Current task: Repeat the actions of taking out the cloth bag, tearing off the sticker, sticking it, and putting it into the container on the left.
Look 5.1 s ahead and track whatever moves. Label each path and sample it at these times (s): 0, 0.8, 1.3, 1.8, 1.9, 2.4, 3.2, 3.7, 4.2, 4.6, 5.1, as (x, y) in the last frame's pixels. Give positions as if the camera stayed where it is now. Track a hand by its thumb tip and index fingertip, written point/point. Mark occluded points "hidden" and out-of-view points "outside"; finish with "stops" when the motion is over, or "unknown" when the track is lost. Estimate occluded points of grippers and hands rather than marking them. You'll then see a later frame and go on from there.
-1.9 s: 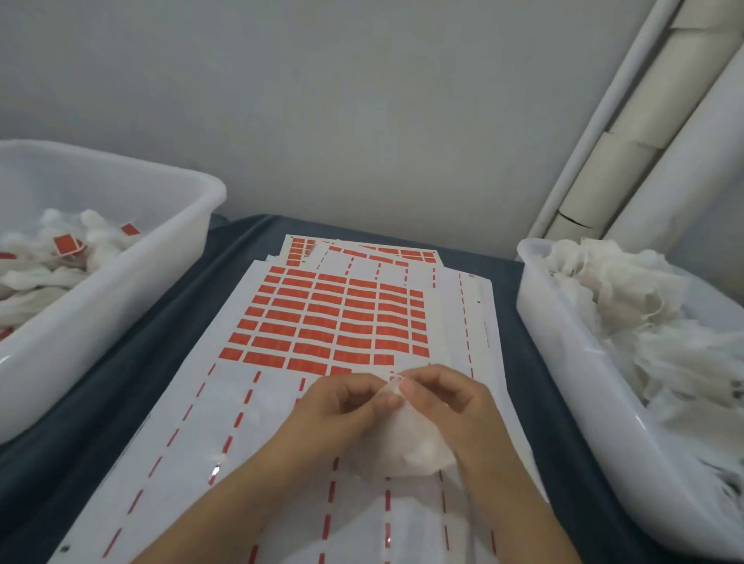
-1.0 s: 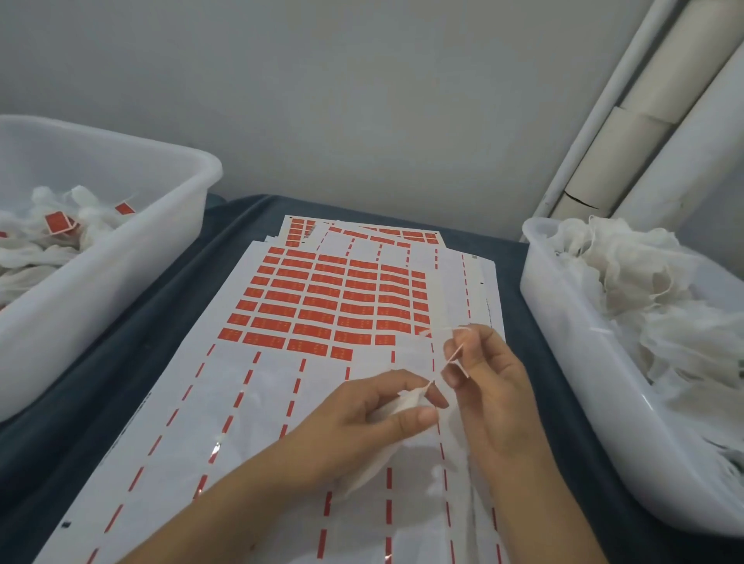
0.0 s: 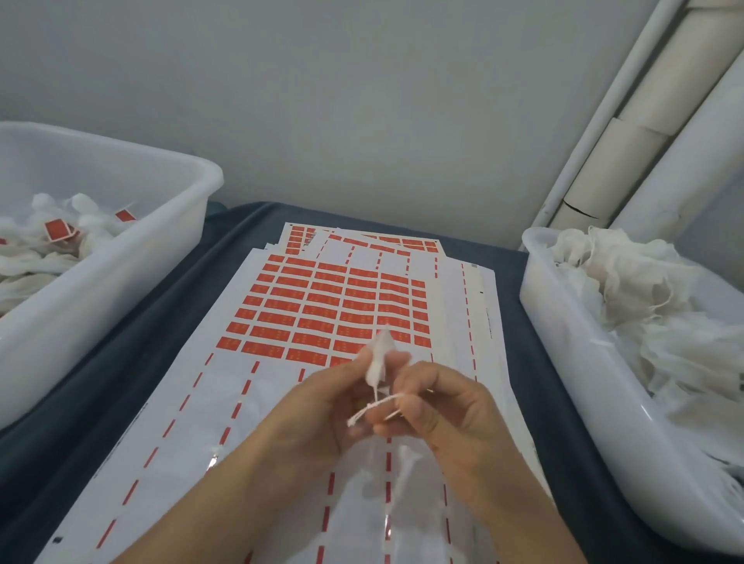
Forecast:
white cloth drawstring bag: (379, 363) (393, 408) (413, 425) (405, 423) (407, 422) (408, 431) (400, 433) (331, 380) hidden hidden hidden
sheet of red stickers: (320, 380) (320, 380) (320, 380) (320, 380) (320, 380) (320, 380) (320, 380) (320, 380) (323, 379) (340, 371) (338, 369)
left hand: (375, 351)/(405, 370) (405, 398)/(401, 399) (413, 408)/(414, 402) (395, 386)/(380, 359) (394, 383)/(382, 359) (386, 370)/(379, 348) (326, 321)/(341, 349) (324, 317)/(357, 304) (398, 356)/(394, 327) (403, 347)/(395, 318) (397, 352)/(396, 317)
right hand: (392, 391)/(380, 398) (401, 372)/(400, 372) (395, 384)/(387, 379) (387, 407)/(374, 387) (394, 398)/(381, 384) (383, 402)/(392, 366) (380, 412)/(387, 341) (429, 357)/(451, 330) (406, 370)/(418, 348) (411, 377)/(413, 360) (407, 361)/(409, 353)

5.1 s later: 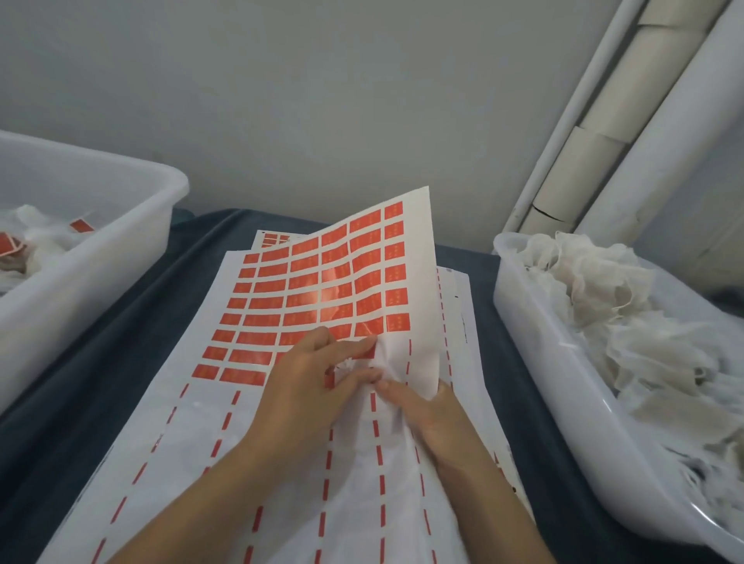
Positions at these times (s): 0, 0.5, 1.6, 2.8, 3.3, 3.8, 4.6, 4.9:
sheet of red stickers: (312, 384) (310, 386) (303, 389) (289, 404) stops
red two-panel sticker: hidden hidden (310, 311) (401, 320) (428, 311) (448, 313) (381, 384) (378, 386)
left hand: (373, 363)/(372, 327) (368, 363)/(369, 334) (310, 298)/(302, 303) (403, 399)/(405, 331) (403, 396)/(406, 347) (370, 353)/(365, 358) (379, 364)/(380, 374) (383, 376)/(382, 381)
right hand: (382, 373)/(385, 363) (374, 382)/(373, 362) (376, 368)/(406, 332) (368, 396)/(391, 323) (382, 384)/(417, 319) (430, 348)/(446, 318) (385, 384)/(382, 377) (382, 386)/(380, 382)

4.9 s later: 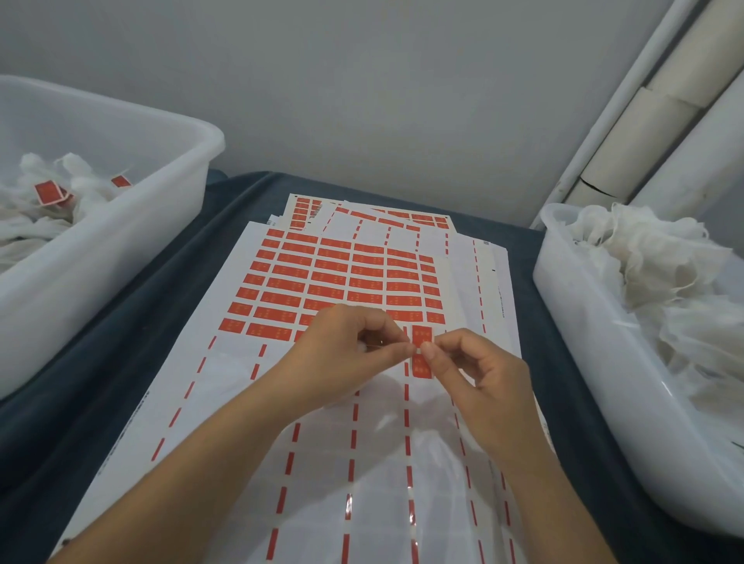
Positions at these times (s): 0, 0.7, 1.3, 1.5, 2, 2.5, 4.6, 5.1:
white cloth drawstring bag: hidden (339, 389) (338, 395) (338, 397) (350, 398) (364, 400) hidden (66, 196)
red two-panel sticker: (422, 351) (415, 338) (422, 354) (422, 353) (429, 348) (435, 324) hidden hidden
left hand: (422, 343)/(423, 348) (417, 328)/(413, 338) (421, 346)/(416, 354) (423, 347)/(417, 352) (427, 353)/(439, 324) (432, 328)/(439, 320) unknown
right hand: (422, 353)/(420, 349) (430, 334)/(414, 321) (439, 351)/(428, 352) (437, 352)/(428, 347) (445, 340)/(437, 338) (480, 321)/(464, 308) unknown

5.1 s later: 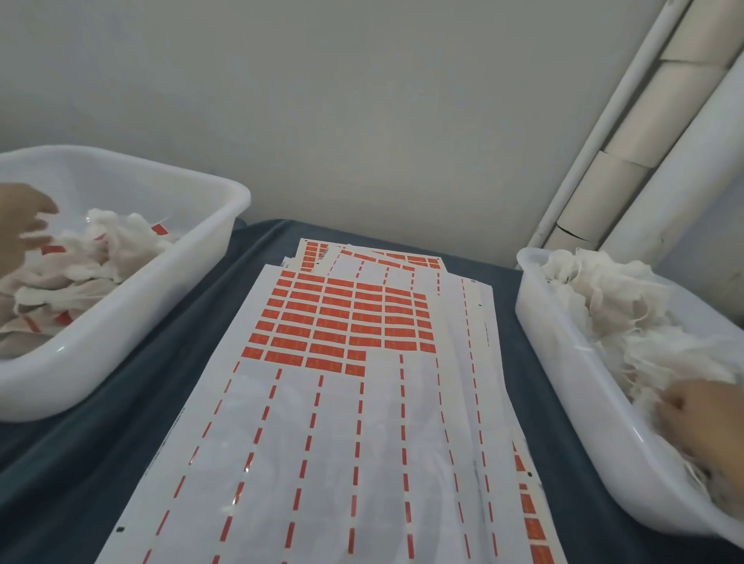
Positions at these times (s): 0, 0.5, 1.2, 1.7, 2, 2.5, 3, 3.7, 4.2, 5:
white cloth drawstring bag: hidden (480, 353) (373, 366) (366, 392) (376, 376) (358, 341) (400, 412) (409, 419) (403, 420) (402, 398)

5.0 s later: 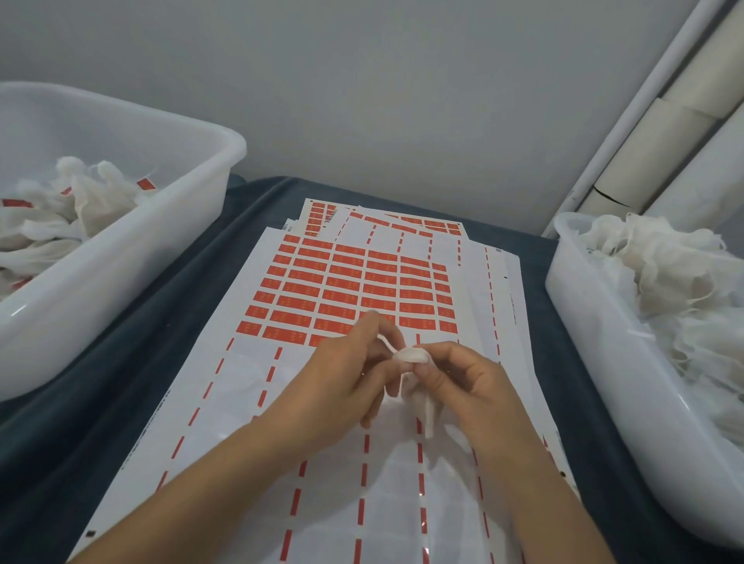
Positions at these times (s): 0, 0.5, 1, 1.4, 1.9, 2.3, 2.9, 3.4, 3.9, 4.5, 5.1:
white cloth drawstring bag: (421, 390) (408, 403) (418, 383) (411, 386) (313, 348) (283, 389) (291, 383) (296, 377) hidden hidden hidden
sheet of red stickers: (344, 369) (344, 369) (344, 369) (344, 369) (344, 369) (345, 370) (372, 370) stops
left hand: (408, 361)/(407, 354) (415, 346)/(405, 311) (413, 354)/(416, 377) (344, 286)/(352, 303) (344, 271)/(363, 281) (402, 353)/(402, 313) (412, 352)/(403, 314) (411, 364)/(414, 340) (403, 351)/(407, 335) (408, 363)/(410, 352) (406, 360)/(406, 350)
right hand: (415, 361)/(402, 354) (423, 362)/(397, 345) (418, 356)/(397, 348) (414, 349)/(405, 318) (457, 351)/(478, 321) (440, 353)/(460, 325) (439, 341)/(454, 309) (427, 347)/(429, 328) (429, 348)/(426, 322) (430, 344)/(429, 329) (423, 342)/(431, 328)

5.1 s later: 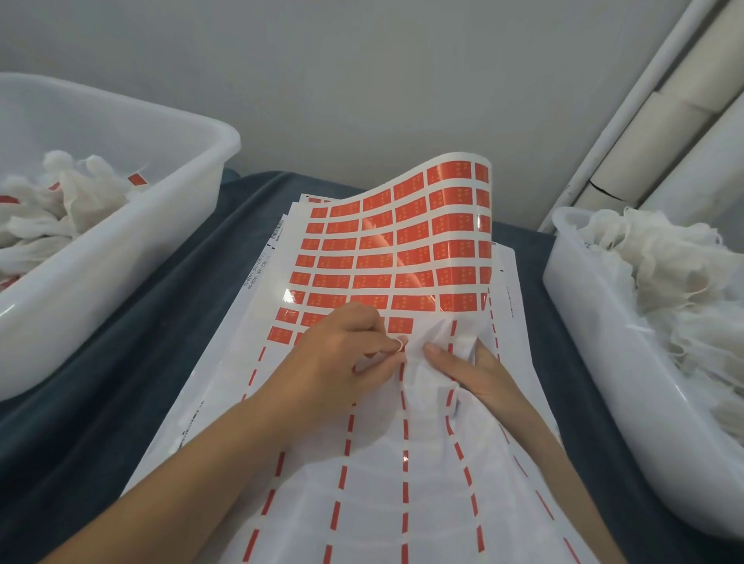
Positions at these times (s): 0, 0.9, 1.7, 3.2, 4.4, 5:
red two-panel sticker: hidden (406, 332) (455, 282) (430, 347) (430, 348) (422, 350)
left hand: (406, 358)/(406, 347) (413, 330)/(397, 323) (424, 386)/(419, 362) (417, 345)/(425, 366) (428, 350)/(433, 354) (420, 367)/(429, 341)
right hand: (423, 338)/(430, 325) (484, 321)/(500, 290) (434, 355)/(446, 294) (444, 349)/(436, 335) (442, 350)/(431, 344) (436, 355)/(428, 353)

